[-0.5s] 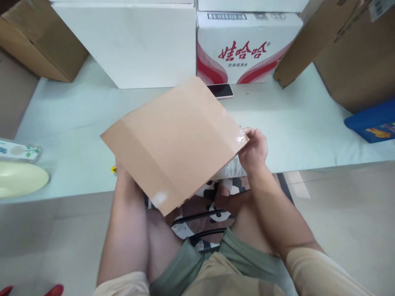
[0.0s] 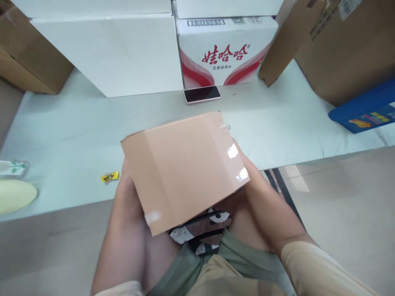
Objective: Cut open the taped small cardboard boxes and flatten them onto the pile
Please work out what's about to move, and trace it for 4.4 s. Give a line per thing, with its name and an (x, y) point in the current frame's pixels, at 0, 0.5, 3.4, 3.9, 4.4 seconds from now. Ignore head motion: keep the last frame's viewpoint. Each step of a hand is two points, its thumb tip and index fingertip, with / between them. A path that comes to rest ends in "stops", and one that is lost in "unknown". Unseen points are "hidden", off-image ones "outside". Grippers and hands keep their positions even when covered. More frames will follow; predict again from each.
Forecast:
small brown cardboard box: (165, 154) (180, 156) hidden hidden (296, 26)

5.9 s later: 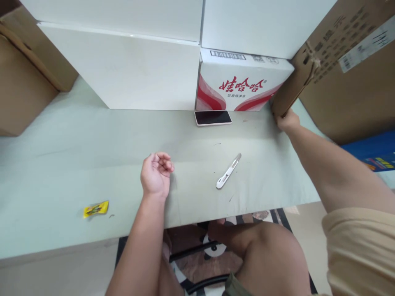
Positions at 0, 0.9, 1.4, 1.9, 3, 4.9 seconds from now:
small brown cardboard box: (296, 86) (314, 177) (314, 177) hidden hidden hidden
small brown cardboard box: (22, 90) (22, 90) (22, 90) (22, 90) (22, 90) (210, 175)
left hand: (153, 153)/(165, 159) (96, 179)/(132, 194) (111, 213)/(152, 223) (124, 225)/(154, 238) (71, 222)/(113, 233) (73, 210)/(126, 169)
right hand: (276, 117)/(282, 111) outside outside outside outside (213, 224)/(227, 208)

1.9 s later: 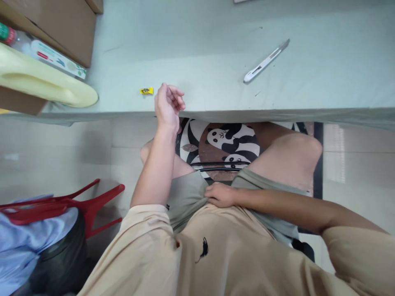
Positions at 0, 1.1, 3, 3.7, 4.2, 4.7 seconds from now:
small brown cardboard box: (62, 29) (62, 29) (156, 3) (202, 21) (189, 45) outside
left hand: (155, 73)/(178, 95) (122, 60)/(150, 82) (113, 12)/(147, 8) (170, 19)/(170, 14) (133, 20)/(149, 22) unknown
right hand: (209, 202)/(211, 203) (193, 161)/(197, 164) (222, 47)/outside (246, 49)/(222, 61) (267, 33)/(258, 30) (230, 60)/(221, 29)

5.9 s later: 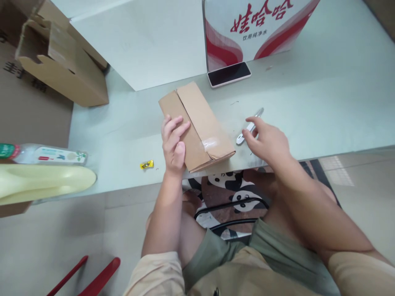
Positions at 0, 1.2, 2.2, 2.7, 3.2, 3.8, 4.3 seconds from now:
small brown cardboard box: (197, 126) (198, 124) (201, 124) (201, 123) (199, 124) (187, 130) (203, 114)
white utility knife: (249, 127) (264, 152) (233, 170) (236, 170) (252, 143) (262, 126) (263, 122)
left hand: (180, 145)/(188, 125) (189, 140)/(195, 124) (189, 141)/(197, 123) (188, 140)/(196, 123) (185, 142)/(192, 125) (164, 149)/(167, 134) (173, 148)/(179, 138)
right hand: (244, 132)/(244, 124) (260, 167)/(251, 162) (233, 194)/(234, 205) (238, 196)/(237, 212) unknown

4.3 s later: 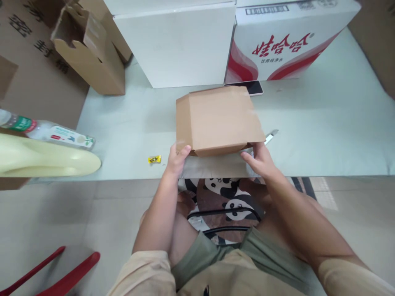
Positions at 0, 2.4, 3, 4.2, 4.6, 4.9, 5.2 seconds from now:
small brown cardboard box: (219, 120) hidden (233, 132) hidden (356, 30) stops
right hand: (239, 151)/(240, 139) (272, 128)/(248, 130) (258, 140)/(255, 140) unknown

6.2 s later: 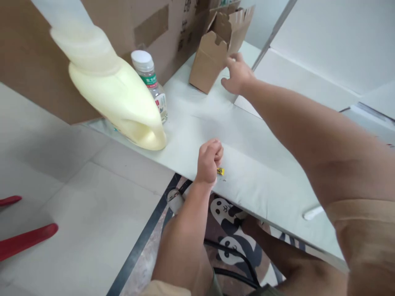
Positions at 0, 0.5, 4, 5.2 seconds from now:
small brown cardboard box: (211, 56) (217, 50) (324, 181) (338, 194)
left hand: (224, 137)/(212, 155) (212, 133)/(221, 145) (271, 136)/(274, 143) (341, 195)/(325, 192)
right hand: (222, 82)/(220, 71) (219, 77)/(218, 75) (368, 239)/(394, 239) outside

